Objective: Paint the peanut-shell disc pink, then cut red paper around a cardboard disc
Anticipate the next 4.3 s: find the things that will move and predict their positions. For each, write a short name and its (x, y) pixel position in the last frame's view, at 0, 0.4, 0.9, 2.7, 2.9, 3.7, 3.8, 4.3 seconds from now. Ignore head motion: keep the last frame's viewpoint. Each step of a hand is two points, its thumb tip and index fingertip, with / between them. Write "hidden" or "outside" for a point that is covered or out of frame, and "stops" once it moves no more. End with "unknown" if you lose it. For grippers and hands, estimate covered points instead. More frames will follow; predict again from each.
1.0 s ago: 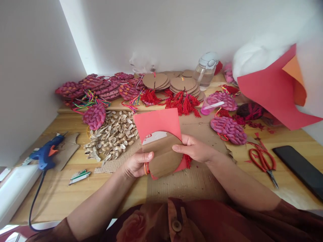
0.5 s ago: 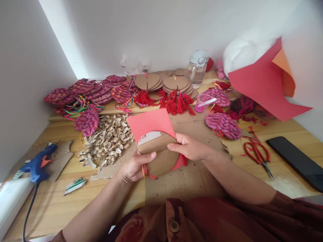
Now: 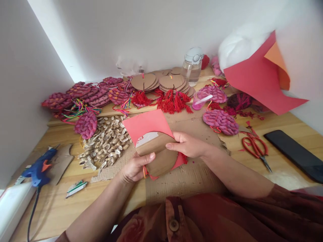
cardboard disc with red tassel: (157, 153) (157, 152) (149, 146) (128, 124) (133, 124) (140, 130) stops
small red paper sheet: (148, 126) (148, 124) (135, 119) (85, 97) (95, 98) (110, 104) stops
red-handled scissors: (257, 151) (257, 151) (257, 151) hidden (246, 170) (202, 170) (199, 172) (202, 176)
left hand: (155, 155)/(160, 140) (158, 149)/(158, 138) (150, 145)/(151, 135) (121, 123)/(126, 108) (126, 123)/(130, 109) (135, 129)/(136, 117) stops
right hand: (164, 146)/(157, 141) (164, 146)/(157, 137) (178, 130)/(173, 127) unknown

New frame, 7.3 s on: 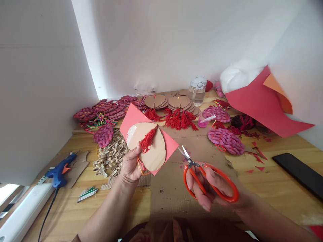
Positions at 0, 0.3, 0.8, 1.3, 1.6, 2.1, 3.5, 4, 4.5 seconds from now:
cardboard disc with red tassel: (147, 145) (147, 145) (147, 145) (150, 147) (151, 147) (153, 148) (156, 153) (158, 155) (161, 158)
small red paper sheet: (132, 119) (133, 119) (134, 119) (139, 120) (138, 120) (141, 121) (147, 123) (149, 125) (152, 126)
left hand: (142, 147)/(146, 132) (142, 147)/(146, 133) (141, 147)/(145, 132) (145, 148)/(149, 139) (146, 148)/(149, 142) (148, 150)/(151, 136) (151, 154)/(155, 140) (153, 156)/(156, 146) (156, 159)/(159, 152)
right hand: (205, 167)/(192, 188) (201, 165)/(189, 185) (202, 166)/(190, 186) (203, 162)/(190, 186) (202, 164)/(193, 187) (202, 164)/(194, 189) (198, 164)/(192, 187) (199, 162)/(190, 185) (200, 161)/(195, 184)

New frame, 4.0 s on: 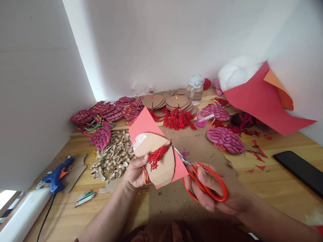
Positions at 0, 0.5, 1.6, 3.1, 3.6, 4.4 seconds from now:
cardboard disc with red tassel: (155, 157) (158, 160) (161, 164) (161, 162) stops
small red paper sheet: (145, 126) (148, 128) (151, 129) stops
red-handled scissors: (198, 176) (197, 172) (196, 168) (199, 166) (198, 163) (196, 159)
left hand: (150, 159)/(153, 148) (153, 162)/(156, 154) (156, 165)/(161, 152) (156, 161)/(163, 142) (157, 160)/(164, 144) (159, 160)/(165, 145)
right hand: (196, 165)/(187, 188) (197, 164)/(193, 188) (194, 161)/(197, 187) (200, 163)/(197, 180) (191, 170)/(204, 167) (190, 168)/(201, 162)

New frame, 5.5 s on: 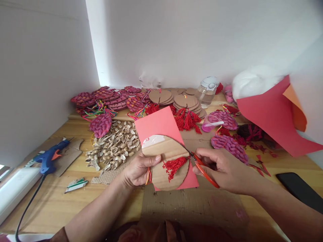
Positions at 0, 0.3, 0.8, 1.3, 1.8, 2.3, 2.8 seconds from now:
cardboard disc with red tassel: (166, 162) (167, 163) (168, 165) (169, 167) (170, 168) (171, 170) (172, 172)
small red paper sheet: (158, 127) (160, 129) (163, 131) (165, 132) (167, 133) (171, 136) (174, 138)
left hand: (162, 160)/(170, 146) (162, 162)/(172, 150) (164, 163)/(172, 153) (166, 165)/(173, 154) (167, 167)/(174, 155) (168, 169)/(175, 160) (168, 171)/(175, 162)

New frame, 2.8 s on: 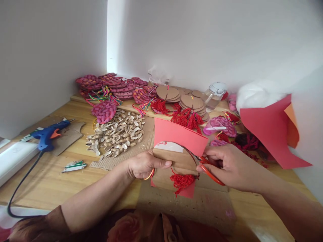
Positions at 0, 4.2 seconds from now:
cardboard disc with red tassel: (175, 166) (173, 177)
small red paper sheet: (180, 135) (197, 141)
left hand: (171, 164)/(178, 158) (181, 183)/(192, 178)
right hand: (199, 168)/(211, 170) (208, 170)/(219, 170)

